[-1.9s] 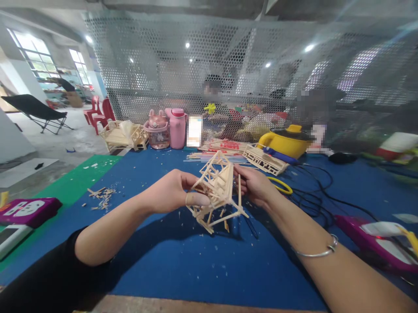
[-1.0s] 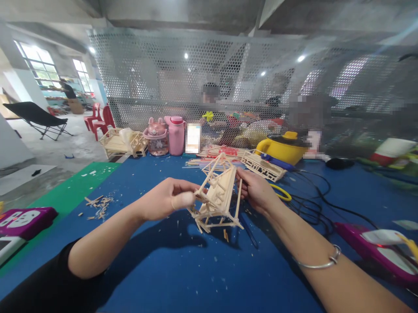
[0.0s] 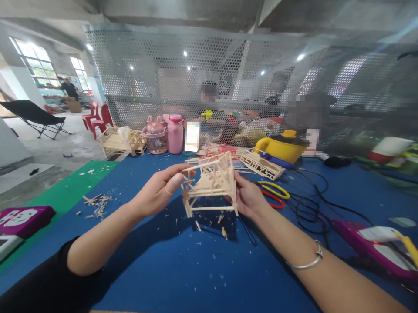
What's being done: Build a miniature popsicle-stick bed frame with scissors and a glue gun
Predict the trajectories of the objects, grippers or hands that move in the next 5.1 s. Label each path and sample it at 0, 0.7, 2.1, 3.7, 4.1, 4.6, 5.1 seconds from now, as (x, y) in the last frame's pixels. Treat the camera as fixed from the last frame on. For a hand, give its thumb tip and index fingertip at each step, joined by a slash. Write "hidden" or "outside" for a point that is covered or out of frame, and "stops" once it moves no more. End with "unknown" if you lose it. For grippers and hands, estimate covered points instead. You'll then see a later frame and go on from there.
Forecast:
miniature wooden stick bed frame: (210, 184) (188, 183) (196, 185) (190, 183) stops
blue hot glue gun: (279, 162) (279, 162) (279, 162) hidden (243, 214) (240, 210) (240, 212)
left hand: (184, 173)/(193, 172) (180, 184)/(182, 189) (203, 188)/(213, 165) (194, 193)/(206, 171) (190, 194)/(204, 171) stops
right hand: (231, 169)/(225, 177) (228, 179)/(224, 176) (216, 195)/(212, 183) unknown

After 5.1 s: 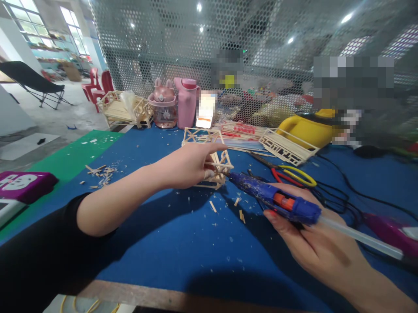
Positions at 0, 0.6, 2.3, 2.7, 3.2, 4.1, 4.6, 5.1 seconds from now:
miniature wooden stick bed frame: (208, 160) (208, 160) (208, 160) (208, 161) (208, 160) (208, 156) (217, 170) (218, 159)
blue hot glue gun: (278, 198) (303, 211) (294, 155) (297, 156) (355, 154) (300, 139) (319, 142) (319, 142)
left hand: (210, 172)/(229, 148) (213, 172)/(228, 157) (217, 170)/(226, 167) (217, 170)/(226, 168) (216, 170)/(225, 162) (193, 164)/(197, 159) (190, 154)/(193, 164) (196, 133)/(195, 136)
right hand: (269, 210)/(263, 187) (287, 219)/(278, 192) (288, 171)/(294, 179) (289, 172)/(288, 179) (336, 174)/(346, 196) (296, 142)/(301, 142) (269, 162)/(265, 131) (268, 174)/(251, 168)

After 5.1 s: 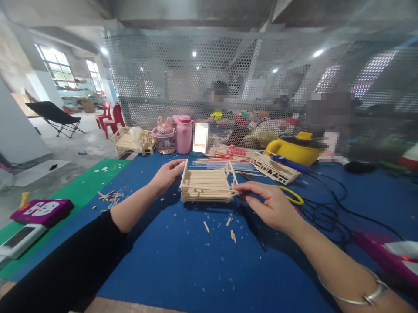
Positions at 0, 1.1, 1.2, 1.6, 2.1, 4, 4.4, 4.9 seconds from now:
miniature wooden stick bed frame: (207, 183) (209, 181) (209, 182) (211, 194) (204, 207) (174, 189) (197, 214) (198, 214)
left hand: (188, 162)/(189, 163) (185, 192)/(186, 194) (184, 191)/(187, 192) (184, 191)/(186, 195) (183, 192)/(186, 195) (162, 179)/(167, 177) (184, 191)/(188, 192) (174, 171)/(175, 166)
right hand: (248, 196)/(234, 190) (249, 214)/(257, 220) (250, 210)/(257, 219) (251, 196)/(251, 195) (231, 232)/(232, 229) (217, 230)/(206, 236) (230, 210)/(228, 215) (229, 206)/(222, 205)

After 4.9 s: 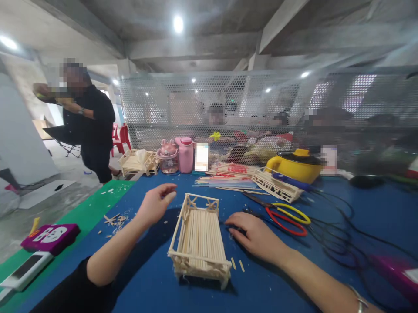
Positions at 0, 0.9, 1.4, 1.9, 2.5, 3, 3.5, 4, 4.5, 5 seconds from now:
left hand: (176, 193)/(177, 187) (180, 188)/(181, 188) (189, 198)/(188, 194) (188, 200)/(188, 193) (188, 200)/(188, 194) (187, 201)/(187, 194) (176, 196)/(175, 193) (174, 199)/(173, 193) (178, 202)/(176, 197) (186, 204)/(184, 198)
right hand: (232, 228)/(225, 227) (217, 205)/(210, 196) (191, 200)/(187, 185) (190, 201)/(183, 179) (190, 201)/(182, 178) (205, 180)/(203, 167) (253, 214)/(256, 211) (255, 213)/(258, 208) (255, 213)/(266, 213) (255, 218)/(250, 212)

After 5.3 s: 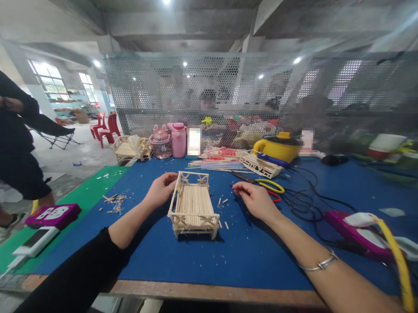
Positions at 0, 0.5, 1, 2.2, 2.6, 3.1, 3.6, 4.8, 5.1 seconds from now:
miniature wooden stick bed frame: (194, 205) (194, 205) (194, 205) (195, 205) (192, 204) (189, 176) (198, 179) stops
left hand: (181, 181)/(180, 177) (182, 183)/(181, 179) (183, 182)/(184, 180) (183, 187)/(188, 184) (182, 190)/(184, 186) (173, 183)/(170, 178) (181, 193)/(176, 186) (164, 178)/(160, 171) (161, 175)/(157, 170)
right hand: (240, 192)/(233, 190) (237, 195)/(240, 185) (230, 193)/(228, 196) (207, 186)/(203, 189) (215, 230)/(216, 231) (213, 175)/(210, 180) unknown

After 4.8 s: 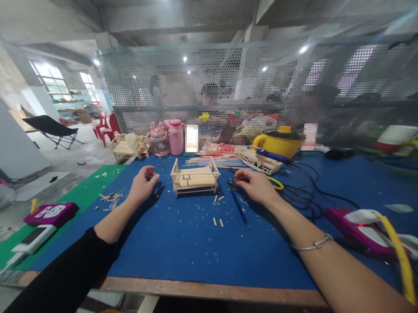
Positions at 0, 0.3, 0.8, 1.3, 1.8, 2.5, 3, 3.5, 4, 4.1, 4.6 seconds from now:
left hand: (159, 175)/(156, 168) (156, 173)/(152, 168) (155, 172)/(151, 167) (154, 163)/(151, 158) (166, 177)/(162, 169) (185, 170)/(189, 160) (189, 174)/(198, 160) (167, 161)/(166, 151) (195, 219)/(197, 216) (200, 230)/(199, 229) (196, 212)/(197, 213)
right hand: (239, 182)/(235, 179) (243, 171)/(241, 177) (220, 200)/(213, 198) (217, 200)/(218, 203) (216, 197)/(217, 202) (215, 200)/(215, 205) (215, 202)/(214, 206) (227, 200)/(221, 198) (222, 205)/(220, 204) (220, 207)/(219, 205) (213, 198)/(215, 204)

